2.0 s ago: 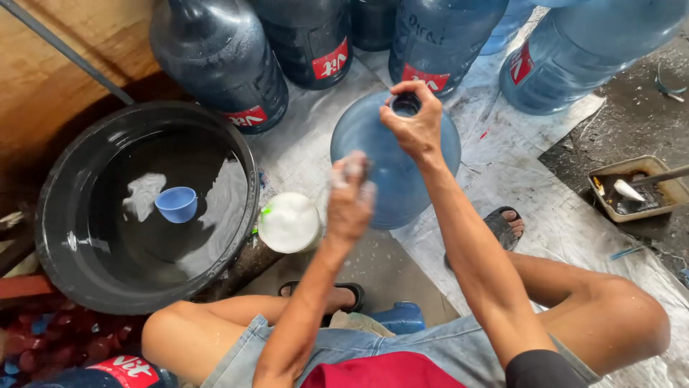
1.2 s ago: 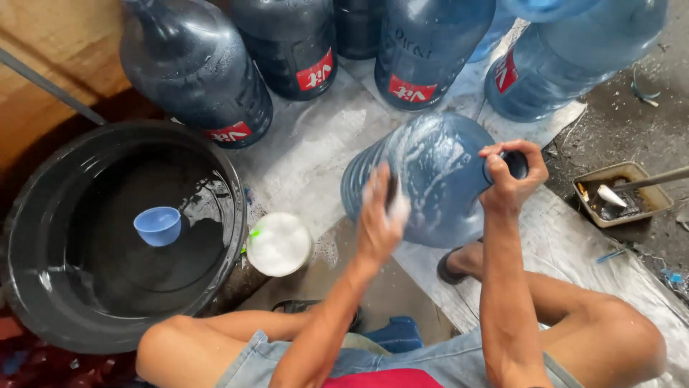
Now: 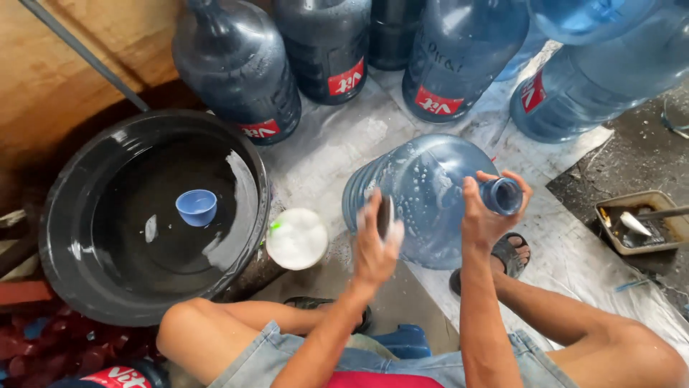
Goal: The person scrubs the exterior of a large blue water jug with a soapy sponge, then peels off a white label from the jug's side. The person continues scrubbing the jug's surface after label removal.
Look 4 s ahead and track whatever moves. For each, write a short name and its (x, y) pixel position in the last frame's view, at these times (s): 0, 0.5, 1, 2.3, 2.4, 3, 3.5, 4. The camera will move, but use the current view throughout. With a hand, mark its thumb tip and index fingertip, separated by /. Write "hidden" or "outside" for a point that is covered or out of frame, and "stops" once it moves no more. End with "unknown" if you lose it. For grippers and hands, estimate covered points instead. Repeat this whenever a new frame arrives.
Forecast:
large blue water jug: (424, 200) (427, 201) (438, 202) (436, 210) stops
dark soapy sponge: (386, 219) (415, 234) (410, 210) (394, 251) (380, 240) (377, 214) stops
left hand: (398, 225)/(380, 193) (423, 245)/(422, 209) (423, 217)/(406, 180) (399, 262)/(396, 227) (385, 250)/(376, 220) (394, 227)/(382, 203) stops
right hand: (467, 176)/(503, 174) (484, 178)/(498, 177) (520, 195)/(530, 183) (536, 195)/(540, 179) (537, 199)/(540, 183) (525, 206)/(528, 187) (532, 205)/(536, 187) (527, 205)/(529, 186)

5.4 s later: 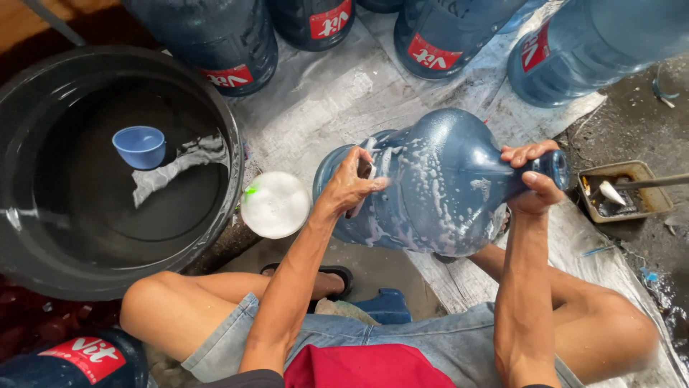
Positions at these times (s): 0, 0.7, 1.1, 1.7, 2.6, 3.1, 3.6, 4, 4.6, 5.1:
large blue water jug: (424, 184) (403, 159) (392, 141) (405, 135) (389, 141) (397, 138) (399, 142) (399, 131) (403, 132) (397, 140)
dark soapy sponge: (365, 169) (379, 95) (366, 136) (380, 176) (430, 146) (405, 180) (410, 206) (434, 186) (422, 164) (438, 171)
left hand: (384, 182)/(368, 167) (384, 115)/(376, 71) (370, 155)/(359, 111) (371, 193)/(378, 142) (425, 133)/(403, 90) (430, 123)/(406, 96) (431, 119)/(406, 97) (426, 98)/(395, 87) (435, 106)/(405, 90) (422, 116)/(419, 101)
right hand: (527, 178)/(532, 158) (436, 119)/(450, 115) (369, 103)/(400, 88) (348, 214)/(364, 160) (399, 159)/(456, 115) (373, 209)/(401, 156) (382, 231)/(404, 197) (441, 184)/(456, 176) (388, 169)/(439, 140) (419, 172)/(457, 154)

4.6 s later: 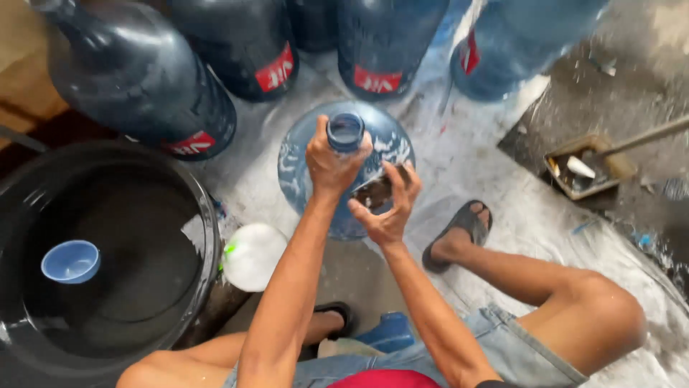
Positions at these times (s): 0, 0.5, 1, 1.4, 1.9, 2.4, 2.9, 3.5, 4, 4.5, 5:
large blue water jug: (347, 169) (341, 179) (335, 187) (331, 190) (331, 189) (334, 184) (338, 185) (334, 186) (336, 189) (333, 188) (330, 197)
dark soapy sponge: (377, 191) (396, 193) (380, 206) (391, 157) (406, 188) (396, 205) (401, 215) (383, 209) (409, 180) (390, 206) (389, 169)
left hand: (369, 139)/(339, 131) (358, 152)/(353, 139) (358, 160)/(343, 143) (349, 157)/(325, 149) (346, 157)/(324, 150) (343, 150)/(330, 133) (348, 164)/(342, 151) (352, 167)/(338, 146) (353, 167)/(334, 145) (349, 165)/(330, 144) (352, 176)/(343, 159)
right hand: (348, 203)/(387, 166) (378, 199)/(410, 173) (353, 222)/(388, 180) (387, 162)/(395, 134) (406, 198)/(413, 175) (382, 211)/(409, 191) (387, 221)/(410, 198) (354, 235)/(379, 190) (395, 191)/(409, 160) (374, 226)/(398, 188) (367, 184)/(388, 147)

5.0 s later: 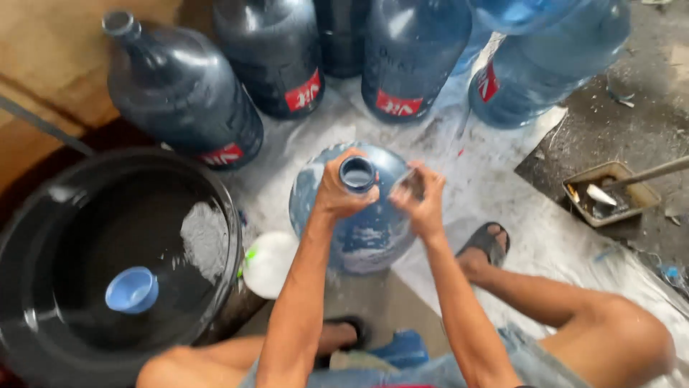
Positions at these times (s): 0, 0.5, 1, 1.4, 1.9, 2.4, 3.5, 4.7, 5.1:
large blue water jug: (355, 208) (354, 205) (358, 205) (368, 205) (367, 206) (366, 203) (365, 198) (374, 204) (368, 200)
dark soapy sponge: (410, 186) (429, 196) (426, 218) (423, 161) (419, 184) (402, 215) (424, 222) (400, 147) (424, 185)
left hand: (377, 189)/(370, 172) (380, 181)/(363, 167) (376, 176)/(360, 161) (393, 185)/(385, 169) (387, 186)/(376, 172) (382, 181)/(369, 168) (385, 173)/(368, 157) (393, 187)/(382, 168) (395, 187)/(377, 166)
right hand: (388, 200)/(410, 166) (422, 195)/(433, 177) (425, 227)/(440, 208) (417, 158)/(420, 149) (398, 198)/(421, 167) (380, 245)/(398, 189) (408, 241)/(434, 205) (378, 155)/(388, 137) (402, 191)/(421, 168)

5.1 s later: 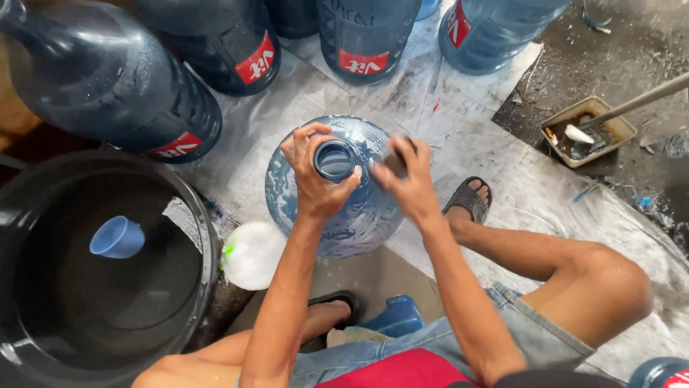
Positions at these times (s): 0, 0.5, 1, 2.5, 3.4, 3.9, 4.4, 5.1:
large blue water jug: (336, 188) (342, 194) (340, 198) (322, 173) (326, 186) (342, 186) stops
dark soapy sponge: (396, 160) (387, 126) (358, 115) (378, 208) (377, 130) (372, 170) (379, 196) (391, 194)
left hand: (363, 170)/(340, 150) (360, 171)/(341, 154) (357, 168)/(340, 153) (337, 130)/(311, 126) (348, 159)/(329, 131) (366, 132)/(333, 127) (368, 148)/(358, 134) (366, 152)/(347, 130)
right hand: (373, 169)/(391, 139) (371, 121)/(375, 112) (348, 102)/(344, 99) (356, 217)/(390, 181) (358, 139)/(377, 93) (351, 197)/(374, 130) (362, 228)/(379, 165) (372, 230)/(390, 169)

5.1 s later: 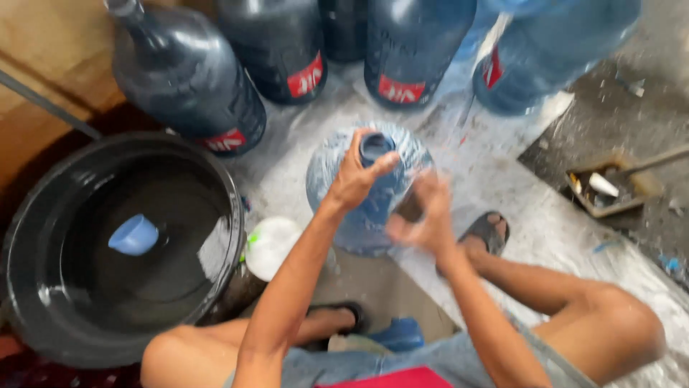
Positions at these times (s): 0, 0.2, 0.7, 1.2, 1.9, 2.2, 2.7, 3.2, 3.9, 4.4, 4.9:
large blue water jug: (369, 189) (366, 186) (361, 189) (400, 193) (411, 190) (415, 196) (419, 200) (408, 211) (412, 232) (414, 229) (424, 219)
dark soapy sponge: (410, 204) (410, 198) (319, 189) (345, 173) (378, 154) (392, 162) (379, 151) (369, 156) (382, 177) (403, 194) (404, 188)
left hand: (395, 156)/(379, 138) (390, 184)/(351, 157) (322, 207)/(314, 187) (293, 246)/(277, 236) (383, 158)/(370, 135) (396, 163)/(386, 141) (385, 157)/(382, 136) (377, 164)/(368, 139) (385, 184)/(383, 160) (405, 191)/(404, 173) (410, 184)/(406, 162)
right hand: (388, 235)/(412, 181) (389, 210)/(430, 165) (341, 172)/(364, 123) (460, 113)/(481, 117) (497, 155)/(508, 153) (518, 173)/(513, 173) (518, 192)/(517, 194) (506, 199)/(511, 196) (523, 210)/(522, 209) (526, 206)/(531, 211) (520, 228)/(529, 211)

